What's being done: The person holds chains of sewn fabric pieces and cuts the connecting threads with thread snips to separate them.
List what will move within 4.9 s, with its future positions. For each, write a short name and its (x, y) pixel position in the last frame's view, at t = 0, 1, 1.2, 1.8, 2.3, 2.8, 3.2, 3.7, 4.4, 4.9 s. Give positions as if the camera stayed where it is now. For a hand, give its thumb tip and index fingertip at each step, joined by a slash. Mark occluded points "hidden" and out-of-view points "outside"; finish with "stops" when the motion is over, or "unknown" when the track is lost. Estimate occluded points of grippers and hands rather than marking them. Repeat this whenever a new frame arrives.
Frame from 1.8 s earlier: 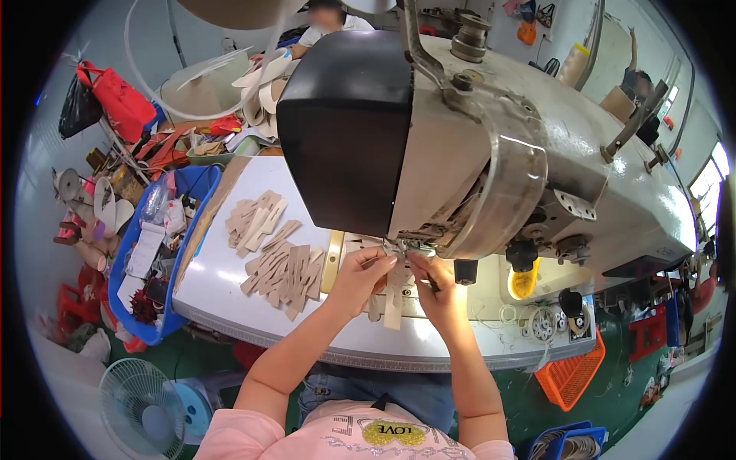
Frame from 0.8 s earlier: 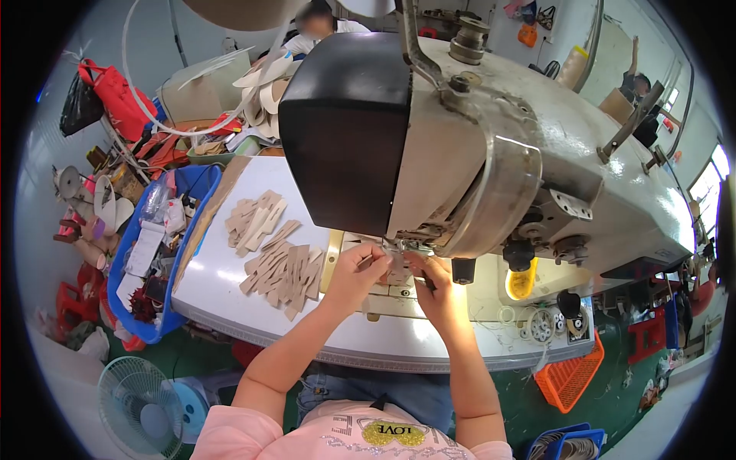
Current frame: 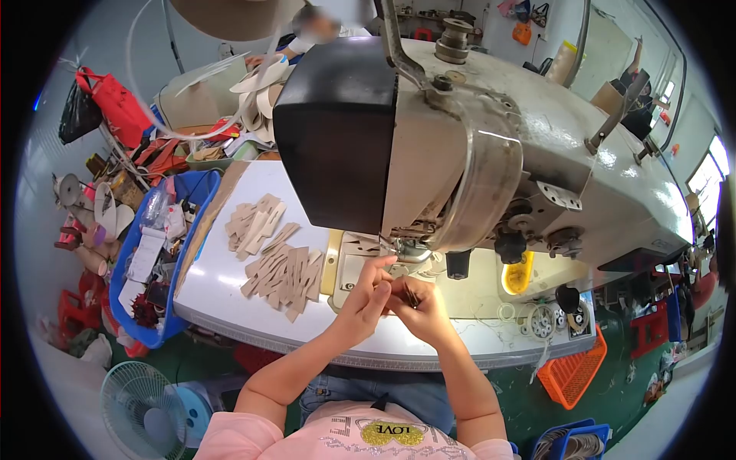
metal thread snips: (411, 298) (425, 280) (426, 280) (425, 280) (385, 325) stops
beige slotted fabric strip: hidden (391, 280) (393, 272) (394, 260) hidden hidden hidden hidden hidden hidden
left hand: (389, 283)/(392, 265) (389, 258)/(386, 270) (391, 277)/(389, 284) (389, 244)/(389, 249) (311, 267)/(294, 257) (303, 280)/(286, 263) (302, 281)/(288, 269) (305, 270)/(300, 270) (285, 242)/(273, 234) (284, 234)/(281, 222)
right hand: (388, 296)/(388, 292) (416, 277)/(409, 255) (418, 277)/(409, 255) (418, 275)/(409, 256) (389, 322)/(382, 311) stops

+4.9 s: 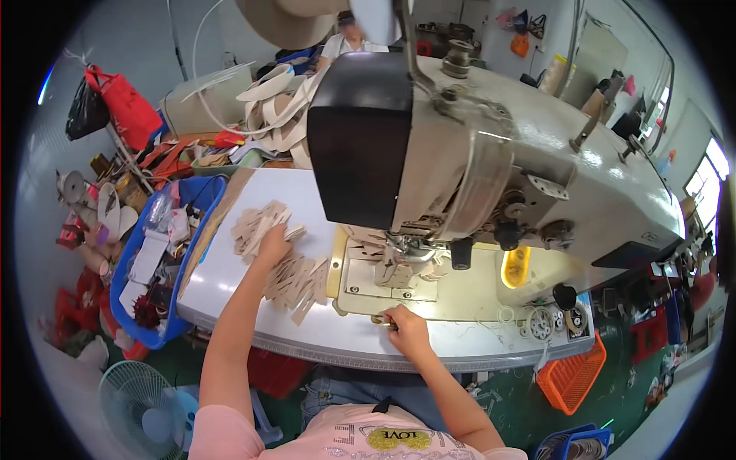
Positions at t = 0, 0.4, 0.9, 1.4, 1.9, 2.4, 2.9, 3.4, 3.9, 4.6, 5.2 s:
metal thread snips: (388, 323) (397, 299) (424, 283) stops
bunch of beige fabric strips: (289, 236) (359, 301) (373, 284) (376, 283) (374, 280) (372, 294) (371, 265) (383, 302) (367, 274) (366, 282) (370, 272)
beige slotted fabric strip: hidden hidden (398, 302) (395, 291) (397, 285) (399, 270) (401, 266) hidden hidden hidden hidden
beige slotted fabric strip: hidden hidden hidden hidden hidden hidden hidden hidden (395, 289) (397, 266) (400, 263)
left hand: (290, 238)/(287, 227) (363, 285)/(366, 284) (389, 266)/(390, 266) (393, 257)/(388, 262) (391, 251)/(389, 260) (394, 279)/(388, 279) (390, 246)/(388, 249) (399, 289)/(400, 291) (392, 254)/(387, 259) (394, 277)/(390, 278) (380, 250)/(390, 254)
right hand: (393, 325)/(388, 315) (380, 295)/(381, 297) (403, 278)/(400, 290) (419, 278)/(417, 264) (428, 280)/(412, 252) (429, 280)/(413, 254) (426, 279)/(413, 254) (405, 277)/(406, 281) (422, 279)/(413, 252) (427, 281)/(412, 255) (421, 282)/(410, 258)

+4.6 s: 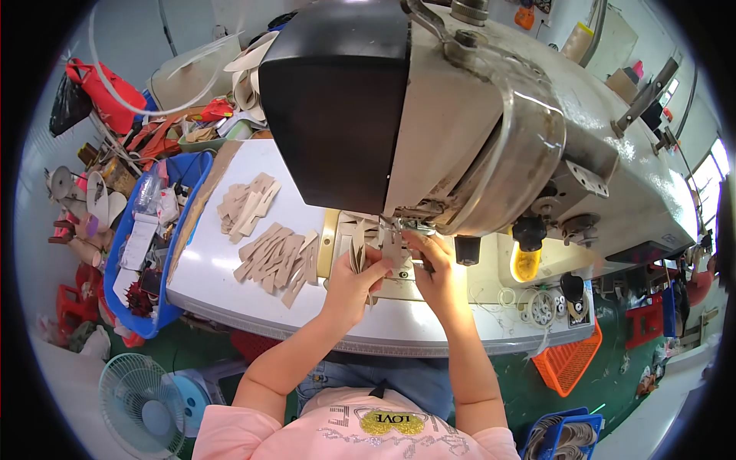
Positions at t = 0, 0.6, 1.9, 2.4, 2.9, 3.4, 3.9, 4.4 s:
metal thread snips: (425, 263) (425, 265) (426, 264) (426, 263) (429, 264) (420, 278) (454, 300) (434, 289)
bunch of beige fabric strips: (359, 262) (363, 252) (361, 248) (363, 258) (356, 233) (362, 265) (356, 251) (368, 280)
beige slotted fabric strip: hidden hidden (391, 274) (397, 253) (394, 245) hidden hidden hidden
left hand: (388, 261)/(383, 261) (372, 231)/(384, 236) (388, 238)/(387, 241) (391, 263)/(386, 262) (378, 221)/(378, 229) (369, 260)/(382, 279) (348, 233)/(378, 256) (375, 265)/(393, 280)
right hand: (425, 264)/(408, 236) (419, 266)/(406, 240) (421, 264)/(409, 234) (424, 263)/(409, 236) (419, 259)/(410, 238) (400, 271)/(400, 254) (438, 285)/(433, 268) (406, 278)/(406, 274)

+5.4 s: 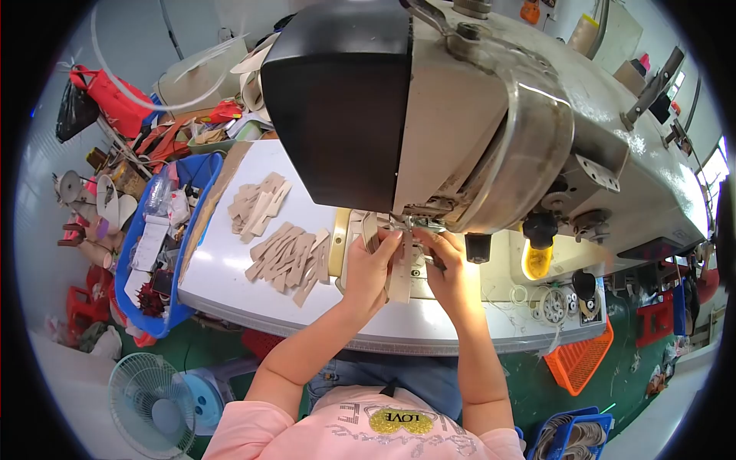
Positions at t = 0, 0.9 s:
beige slotted fabric strip: (401, 268) (405, 242)
left hand: (398, 232)/(395, 239) (391, 222)/(391, 224)

